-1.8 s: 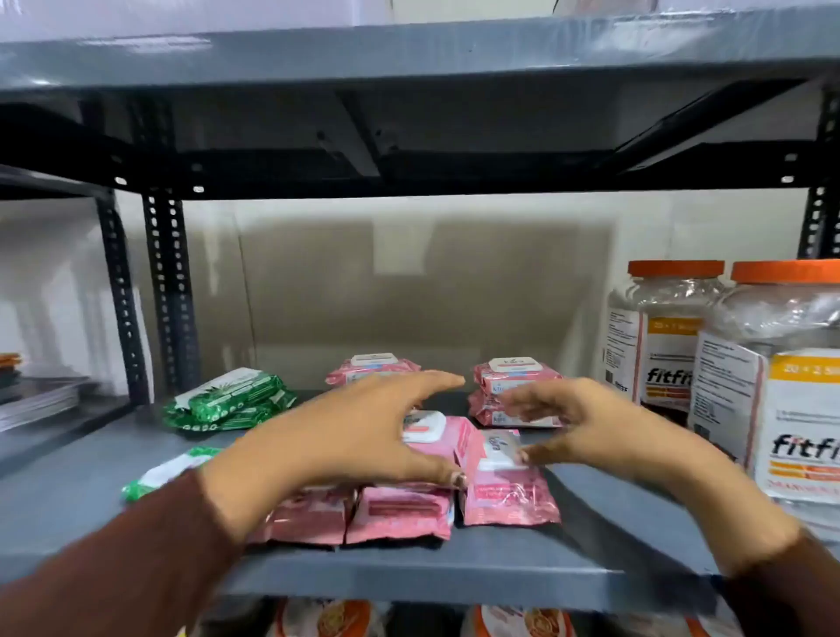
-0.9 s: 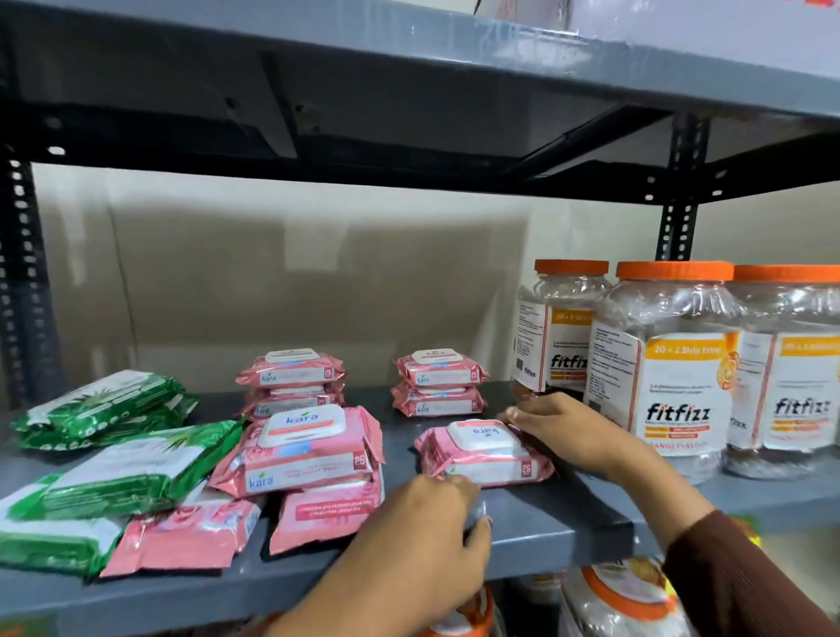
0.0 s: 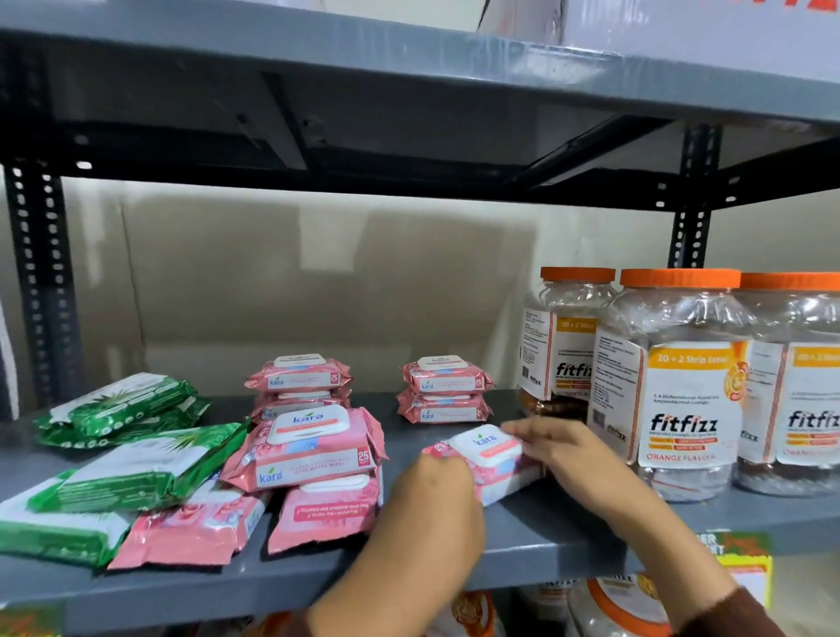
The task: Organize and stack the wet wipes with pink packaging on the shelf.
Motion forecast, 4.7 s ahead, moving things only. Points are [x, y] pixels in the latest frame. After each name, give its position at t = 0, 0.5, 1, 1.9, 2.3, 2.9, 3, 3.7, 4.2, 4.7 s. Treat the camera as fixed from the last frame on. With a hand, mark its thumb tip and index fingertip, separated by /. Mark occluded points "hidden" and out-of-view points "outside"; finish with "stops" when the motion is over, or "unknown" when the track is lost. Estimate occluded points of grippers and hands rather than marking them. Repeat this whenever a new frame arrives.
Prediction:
pink wet wipes pack: [306, 445] [306, 445] [306, 448] [454, 381] [468, 421] [478, 415] [473, 414] [481, 414] [478, 415] hidden
green wet wipes pack: [144, 469] [144, 469] [144, 469] [144, 469] [144, 469] [144, 469] [144, 469] [144, 469] [144, 469] [73, 475]
left hand: [468, 485]/[456, 480] [424, 473]/[435, 452] outside/[305, 593] outside/[266, 632] outside/[299, 582] [430, 433]/[421, 427] [412, 412]/[419, 408] [436, 428]/[448, 397] [415, 418]/[441, 394] [276, 500]/[293, 449]
right hand: [529, 446]/[499, 442] [533, 470]/[488, 436] [301, 429]/[268, 394] [474, 352]/[474, 351] [493, 394]/[505, 406] [589, 361]/[530, 381] [608, 368]/[547, 381] [535, 397]/[524, 390] [534, 404]/[524, 413] [390, 442]/[382, 425]

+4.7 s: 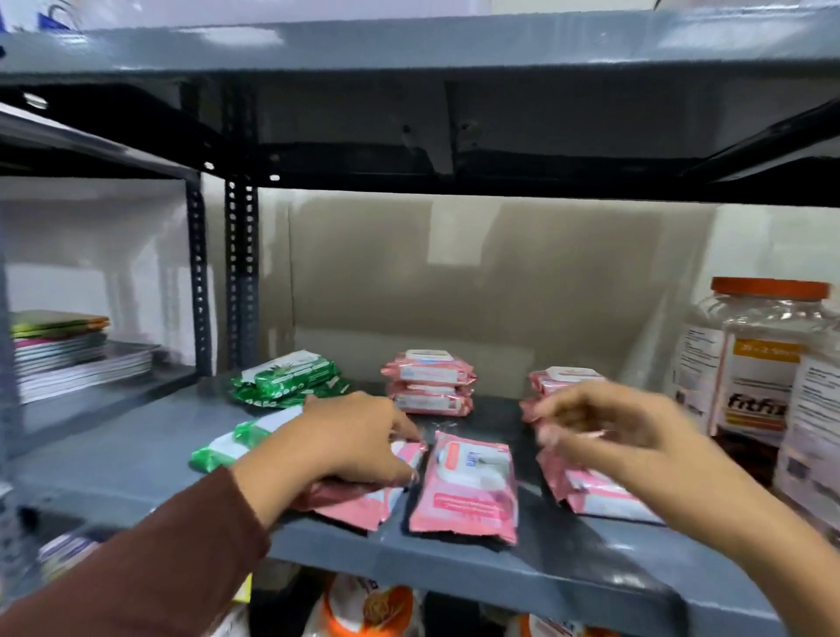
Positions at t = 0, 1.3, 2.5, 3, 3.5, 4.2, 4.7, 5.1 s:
pink wet wipes pack: [467, 486] [420, 469] [433, 467] [432, 454] [434, 461] stops
pink wet wipes pack: [371, 489] [371, 489] [371, 489] [371, 489] [270, 474] [298, 481] [318, 439] [443, 377]
green wet wipes pack: [269, 426] [215, 428] [215, 428] [215, 428] [169, 444] [186, 424] [169, 420] [151, 420]
left hand: [421, 481]/[432, 437] [348, 439]/[381, 445] [413, 500]/[384, 474] [385, 465]/[392, 461] [224, 426]/[241, 401] [193, 397]/[238, 390] [191, 399]/[229, 388] [369, 365]/[368, 356]
right hand: [541, 447]/[534, 429] [430, 478]/[448, 451] [430, 486]/[454, 437] [444, 465]/[460, 431] [306, 465]/[297, 432] [273, 489]/[227, 451] [272, 460]/[276, 407] [445, 355]/[461, 365]

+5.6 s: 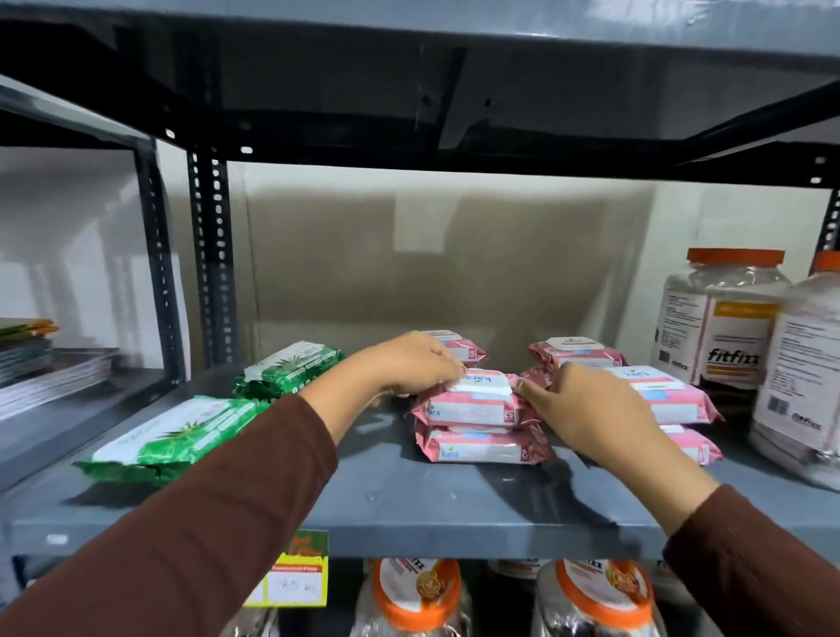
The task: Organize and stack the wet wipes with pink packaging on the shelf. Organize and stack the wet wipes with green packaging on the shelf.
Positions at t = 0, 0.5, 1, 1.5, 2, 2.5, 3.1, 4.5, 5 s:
green wet wipes pack: [177, 437] [177, 437] [177, 437] [177, 437] [226, 403] [406, 486] [368, 500] [368, 500] [412, 488]
green wet wipes pack: [209, 473] [209, 473] [209, 473] [209, 473] [209, 473] [209, 473] [229, 453] [232, 447] [199, 450]
left hand: [457, 381]/[460, 389] [450, 313]/[458, 375] [461, 378]/[472, 371] [427, 362]/[414, 342] [254, 444]/[230, 370] [393, 479]/[393, 420] [212, 394]/[202, 435] [232, 456]/[235, 410] [404, 509]/[392, 415]
right hand: [526, 376]/[553, 406] [465, 391]/[490, 396] [496, 417]/[476, 371] [488, 392]/[466, 355] unknown

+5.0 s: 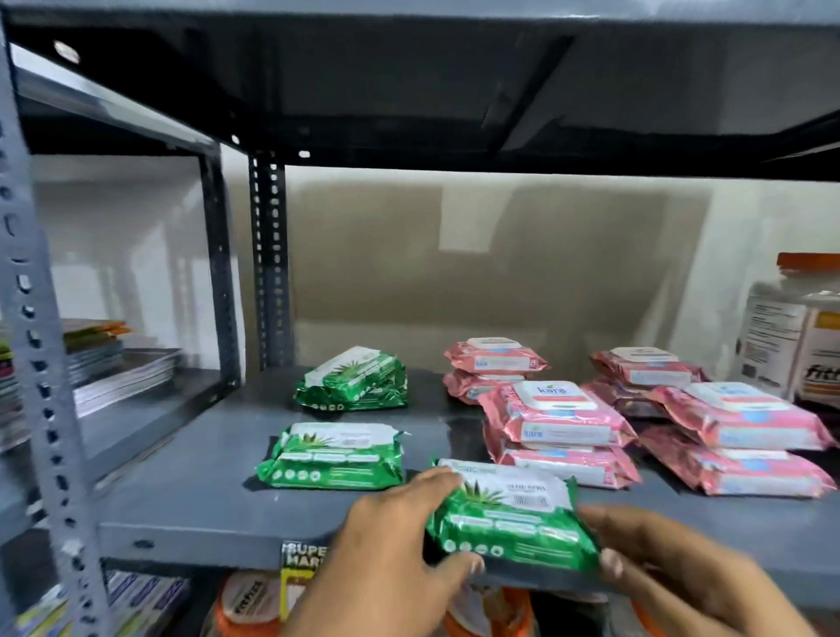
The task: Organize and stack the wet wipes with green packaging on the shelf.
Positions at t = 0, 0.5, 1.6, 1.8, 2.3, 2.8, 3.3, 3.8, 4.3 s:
green wet wipes pack: [509, 514] [465, 441] [346, 423] [341, 441] [335, 432] [346, 426] [346, 426] [346, 426] [339, 423]
left hand: [497, 536]/[477, 431] [410, 495]/[424, 451] [306, 371]/[321, 387] [265, 331]/[305, 395] [295, 396]/[304, 385] [286, 336]/[292, 358] [341, 326]/[323, 334] [303, 329]/[299, 336] [299, 395]/[301, 378]

